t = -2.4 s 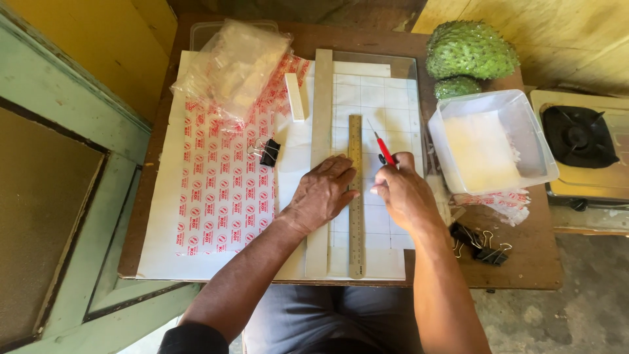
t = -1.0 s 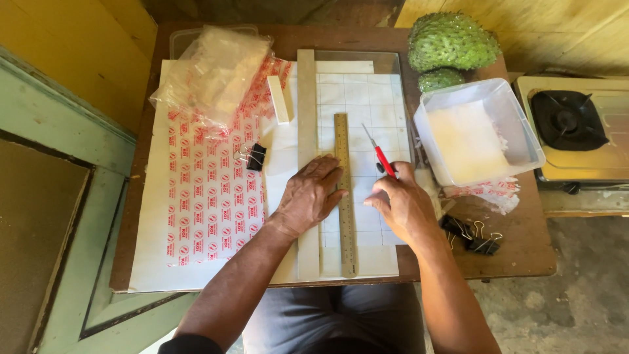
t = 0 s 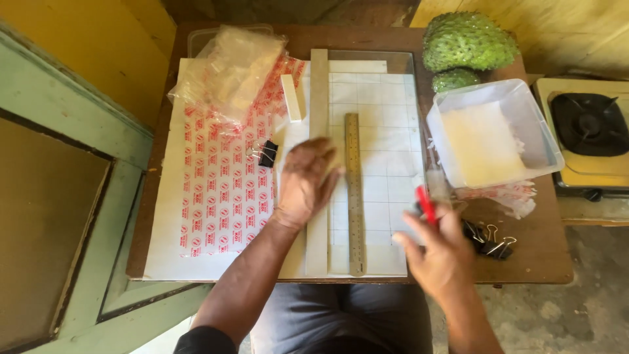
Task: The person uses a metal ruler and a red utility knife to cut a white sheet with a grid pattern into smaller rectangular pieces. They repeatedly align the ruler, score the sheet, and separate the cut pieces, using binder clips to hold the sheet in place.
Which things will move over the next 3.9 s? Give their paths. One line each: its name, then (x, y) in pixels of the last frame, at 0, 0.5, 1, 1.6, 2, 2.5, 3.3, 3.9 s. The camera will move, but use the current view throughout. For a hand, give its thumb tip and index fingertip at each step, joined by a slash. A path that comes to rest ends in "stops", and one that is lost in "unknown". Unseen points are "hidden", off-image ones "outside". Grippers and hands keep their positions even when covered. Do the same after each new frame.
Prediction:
red utility knife: (425, 203) (362, 250) (439, 249) (521, 192) (530, 190) (481, 206) (421, 243) (406, 250)
metal ruler: (355, 194) (355, 198) (385, 187) (454, 159) (461, 155) (435, 166) (401, 182) (392, 189)
black binder clip: (267, 153) (267, 150) (283, 154) (414, 204) (380, 146) (327, 151) stops
left hand: (342, 169)/(333, 151) (275, 148)/(251, 150) (274, 146)/(274, 154) (422, 196)/(412, 205) (369, 134)/(366, 145) (333, 146)/(326, 156) (325, 145)/(320, 144) (323, 143)/(318, 143)
right hand: (397, 237)/(408, 213) (352, 282)/(362, 255) (417, 254)/(424, 246) (494, 211)/(486, 207) (499, 209)/(490, 206) (457, 225)/(459, 217) (402, 254)/(411, 242) (396, 261)/(399, 250)

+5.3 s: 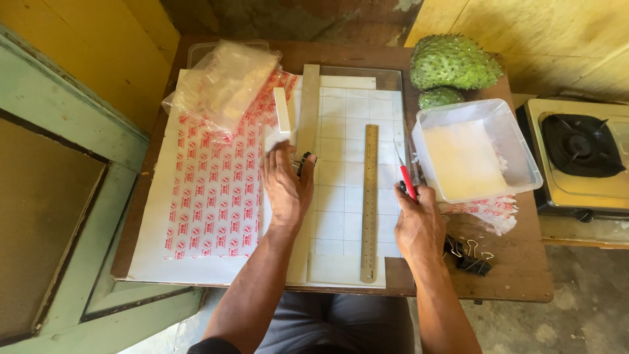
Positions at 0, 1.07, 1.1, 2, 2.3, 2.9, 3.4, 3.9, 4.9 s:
red utility knife: (405, 176) (405, 174) (405, 173) (410, 173) (411, 174) (411, 171) (407, 187) (380, 236) (371, 271)
left hand: (311, 152)/(295, 147) (377, 205)/(372, 173) (377, 204)/(371, 172) (375, 201)/(366, 170) (372, 203)/(365, 171) (372, 192)/(363, 165) (330, 176)/(302, 135) (315, 183)/(306, 137) (314, 177)/(310, 147)
right hand: (404, 206)/(397, 189) (405, 206)/(393, 187) (405, 206)/(394, 187) (406, 205)/(396, 187) (407, 203)/(396, 184) (406, 202)/(395, 186) (407, 202)/(394, 198) (356, 275)/(374, 247) (363, 285)/(370, 279)

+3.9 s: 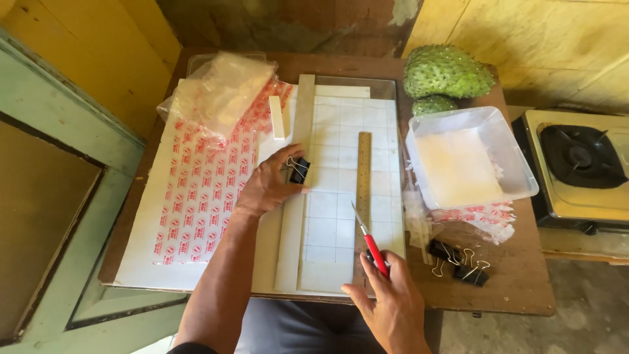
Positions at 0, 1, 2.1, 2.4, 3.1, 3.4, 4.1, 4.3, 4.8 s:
red utility knife: (371, 244) (361, 281) (355, 279) (355, 279) (352, 276) (353, 276) (355, 271) stops
right hand: (346, 284)/(364, 255) (354, 295)/(361, 288) (347, 291)/(353, 288) (346, 293)/(353, 287) (344, 291)/(353, 282) (345, 294)/(352, 283) (348, 294)/(352, 278) (347, 295)/(352, 275) (345, 299)/(352, 272)

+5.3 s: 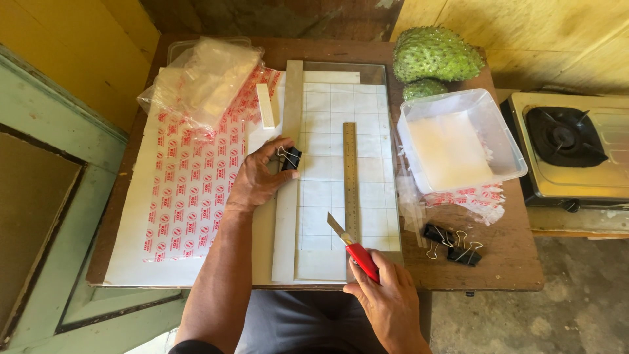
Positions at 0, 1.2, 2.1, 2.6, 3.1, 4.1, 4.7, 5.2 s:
red utility knife: (356, 251) (389, 235) (376, 191) (362, 179) (359, 184) (365, 178) (360, 196) (386, 170)
left hand: (298, 174)/(292, 141) (311, 166)/(291, 130) (352, 190)/(352, 166) stops
right hand: (344, 284)/(353, 259) (372, 269)/(372, 242) (380, 224)/(381, 186) (367, 217)/(367, 180) (365, 227)/(365, 187) (371, 215)/(374, 175) (367, 237)/(365, 198) (381, 212)/(370, 191)

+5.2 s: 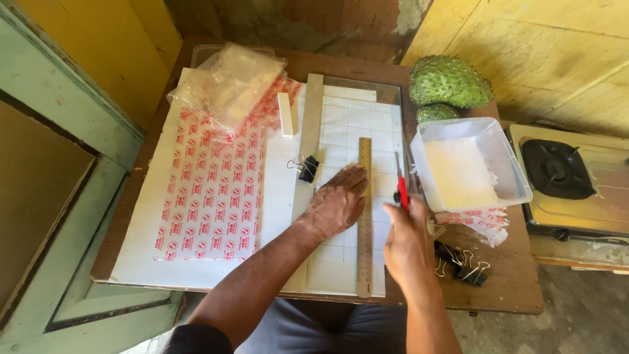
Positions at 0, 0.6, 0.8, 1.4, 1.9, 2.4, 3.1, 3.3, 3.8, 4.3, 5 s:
red utility knife: (402, 187) (389, 151) (387, 158) (493, 144) (396, 234) (371, 267) (442, 256) (450, 252) (409, 274) (410, 275) (402, 279)
metal ruler: (365, 215) (365, 216) (364, 216) (364, 216) (364, 217) (366, 219) (394, 202) (397, 199) (381, 208) stops
black binder clip: (309, 169) (309, 169) (309, 169) (309, 169) (309, 169) (309, 169) (320, 174) (330, 176) (338, 177) stops
left hand: (367, 199)/(369, 179) (370, 198)/(370, 181) (370, 198)/(369, 180) (370, 204)/(373, 186) (355, 179)/(359, 160) (314, 185)/(310, 139) (324, 189)/(322, 149) (334, 192)/(334, 151) (345, 190)/(342, 150) (349, 188)/(341, 148) (339, 188)/(337, 145)
right hand: (394, 227)/(385, 206) (383, 193)/(383, 185) (384, 194)/(385, 195) (464, 179)/(473, 164) (370, 278)/(385, 246) (355, 302)/(368, 276) (419, 275)/(422, 262) (427, 273)/(428, 260) (397, 283)/(396, 273) (396, 285)/(396, 276) (390, 290)/(392, 278)

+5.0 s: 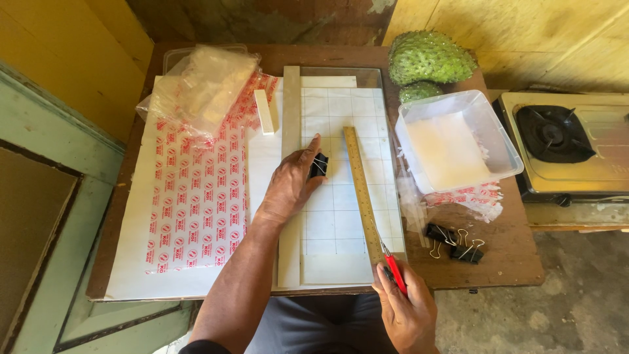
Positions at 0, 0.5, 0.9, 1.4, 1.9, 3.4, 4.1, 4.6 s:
red utility knife: (392, 265) (394, 266) (422, 255) (401, 257) (409, 255) (392, 217) (384, 203) (375, 202)
left hand: (324, 180)/(316, 136) (324, 179)/(314, 135) (329, 182)/(312, 135) (329, 182)/(311, 136) (324, 180)/(312, 135) (338, 178)/(328, 145) (339, 183)/(343, 182) (337, 182)/(340, 183)
right hand: (381, 277)/(380, 266) (382, 278)/(382, 267) (397, 275)/(401, 262) (379, 280)/(385, 264) (385, 275)/(392, 262) (371, 248)/(374, 229) (360, 233)/(367, 214) (356, 233)/(362, 219)

